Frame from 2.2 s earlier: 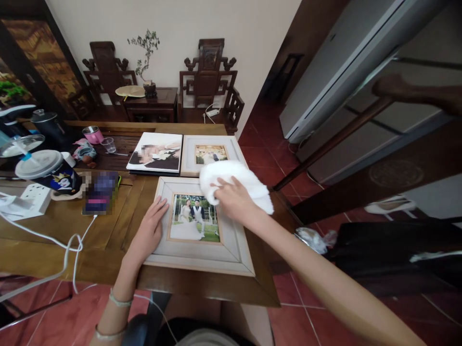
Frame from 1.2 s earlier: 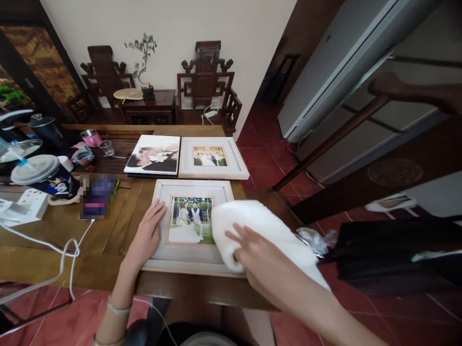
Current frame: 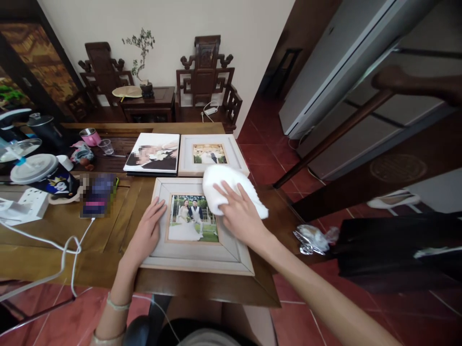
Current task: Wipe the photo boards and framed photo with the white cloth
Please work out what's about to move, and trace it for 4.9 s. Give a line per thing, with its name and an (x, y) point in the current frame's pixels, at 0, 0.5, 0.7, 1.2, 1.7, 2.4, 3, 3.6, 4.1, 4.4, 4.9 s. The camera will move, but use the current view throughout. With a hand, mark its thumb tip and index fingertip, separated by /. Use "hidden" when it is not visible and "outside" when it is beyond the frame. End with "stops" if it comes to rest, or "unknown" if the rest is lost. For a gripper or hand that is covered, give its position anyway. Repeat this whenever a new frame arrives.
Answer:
white fluffy cloth: (230, 188) (238, 246) (225, 243) (219, 209) (211, 203) (197, 232) (212, 208) (203, 190) (198, 231) (189, 185) (198, 245)
left hand: (157, 220)/(170, 205) (158, 219)/(170, 205) (158, 220)/(170, 204) (158, 219)/(170, 204) (158, 220)/(169, 204) (158, 219)/(169, 205) (157, 219)/(169, 204) (157, 219)/(169, 205) (160, 217)/(168, 203) (160, 217)/(157, 194) (154, 219)/(155, 196)
right hand: (229, 214)/(218, 216) (219, 280)/(212, 272) (213, 270)/(202, 263) (204, 232)/(197, 227) (200, 226)/(190, 221) (218, 261)/(187, 259) (212, 237)/(195, 238) (199, 212)/(184, 211) (210, 260)/(189, 265) (181, 207)/(170, 203) (186, 286)/(180, 281)

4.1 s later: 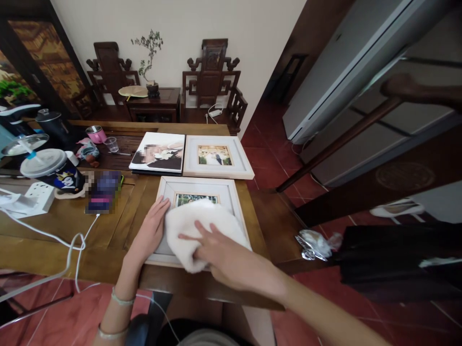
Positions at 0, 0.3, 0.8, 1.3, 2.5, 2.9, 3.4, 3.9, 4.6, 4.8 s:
white fluffy cloth: (204, 231) (195, 185) (203, 245) (193, 243) (249, 228) (245, 212) (241, 177) (221, 240) (203, 210) (201, 259)
left hand: (166, 215)/(174, 201) (166, 215)/(164, 192) (161, 216)/(162, 194) (163, 214)/(172, 201) (171, 218)/(176, 205) (166, 216)/(174, 205) (165, 217)/(174, 205) (165, 216)/(175, 205) (166, 215)/(168, 199) (166, 214)/(170, 201)
right hand: (215, 260)/(194, 264) (186, 207)/(176, 201) (190, 285)/(185, 279) (173, 283)/(167, 274) (250, 255)/(229, 257) (238, 240)/(223, 238) (244, 212)/(222, 209) (217, 277)/(202, 271) (191, 240)/(183, 234) (196, 304)/(181, 291)

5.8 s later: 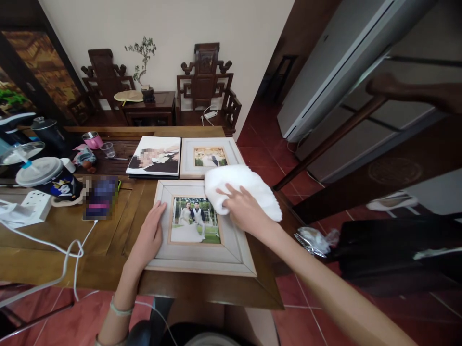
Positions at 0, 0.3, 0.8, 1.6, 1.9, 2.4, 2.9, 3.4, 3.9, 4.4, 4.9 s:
white fluffy cloth: (240, 191) (264, 257) (200, 249) (209, 185) (198, 183) (253, 219) (229, 249) (230, 183) (240, 254) (218, 195) (203, 223)
right hand: (236, 210)/(222, 212) (255, 290)/(237, 287) (184, 283)/(178, 281) (207, 203)/(194, 202) (196, 203)/(186, 204) (254, 242)/(235, 243) (221, 281)/(208, 284) (222, 203)/(211, 201) (225, 289)/(214, 282) (208, 215)/(199, 215) (193, 250)/(185, 246)

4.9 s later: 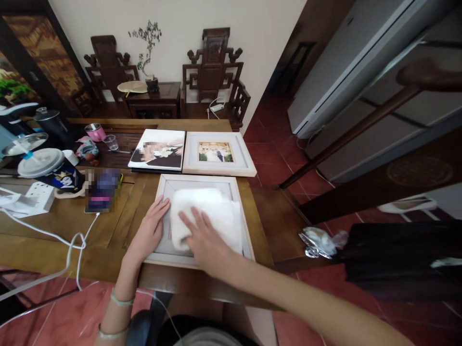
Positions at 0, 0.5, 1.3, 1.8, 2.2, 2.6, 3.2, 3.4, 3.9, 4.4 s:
white fluffy cloth: (205, 219) (200, 236) (187, 186) (200, 244) (228, 250) (189, 189) (252, 194) (260, 245) (195, 195) (245, 229)
left hand: (162, 217)/(173, 203) (162, 215)/(171, 200) (160, 214)/(157, 191) (167, 215)/(170, 197) (169, 215)/(174, 201) (168, 216)/(165, 193) (161, 219)/(172, 201) (161, 218)/(173, 203) (164, 213)/(167, 195) (171, 217)/(176, 205)
right hand: (193, 247)/(186, 242) (192, 270)/(183, 259) (175, 206)/(170, 203) (189, 289)/(180, 279) (210, 284)/(201, 280) (175, 211)/(172, 211) (242, 214)/(228, 214) (242, 270)/(230, 265) (182, 218)/(176, 215) (237, 255)/(221, 251)

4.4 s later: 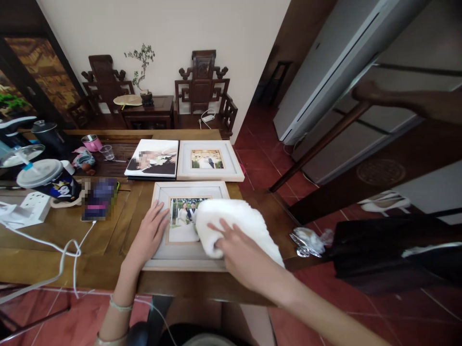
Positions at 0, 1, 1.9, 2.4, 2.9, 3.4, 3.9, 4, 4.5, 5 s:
white fluffy cloth: (235, 229) (226, 176) (193, 196) (239, 246) (216, 222) (200, 209) (196, 198) (195, 202) (237, 222) (193, 199)
left hand: (167, 221)/(171, 209) (164, 219)/(169, 209) (160, 217)/(162, 201) (165, 221)/(169, 208) (159, 221)/(169, 210) (157, 223)/(168, 209) stops
right hand: (229, 254)/(215, 251) (222, 201)/(208, 205) (186, 220)/(176, 220) (239, 277)/(216, 276) (200, 250)/(194, 243) (187, 235)/(183, 231) (186, 219)/(179, 218) (187, 229)/(180, 229) (232, 253)/(220, 254) (190, 223)/(184, 225)

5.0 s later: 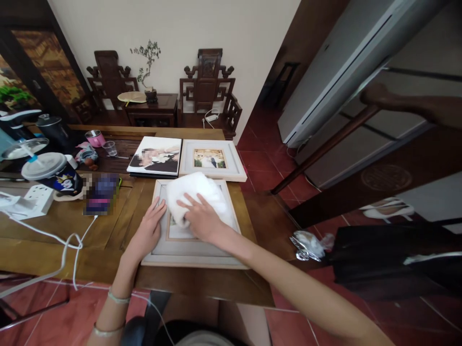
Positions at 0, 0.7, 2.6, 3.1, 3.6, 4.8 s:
white fluffy cloth: (195, 198) (210, 231) (252, 236) (239, 249) stops
framed garden wedding photo: (192, 218) (192, 218) (181, 231) (179, 214) (218, 194) (212, 154)
left hand: (158, 222)/(170, 205) (158, 221)/(170, 205) (139, 253)/(140, 244) (125, 246)/(127, 239) (172, 200)/(171, 193) (182, 161)/(175, 161)
right hand: (191, 221)/(185, 223) (214, 257)/(195, 259) (267, 263)/(255, 254) unknown

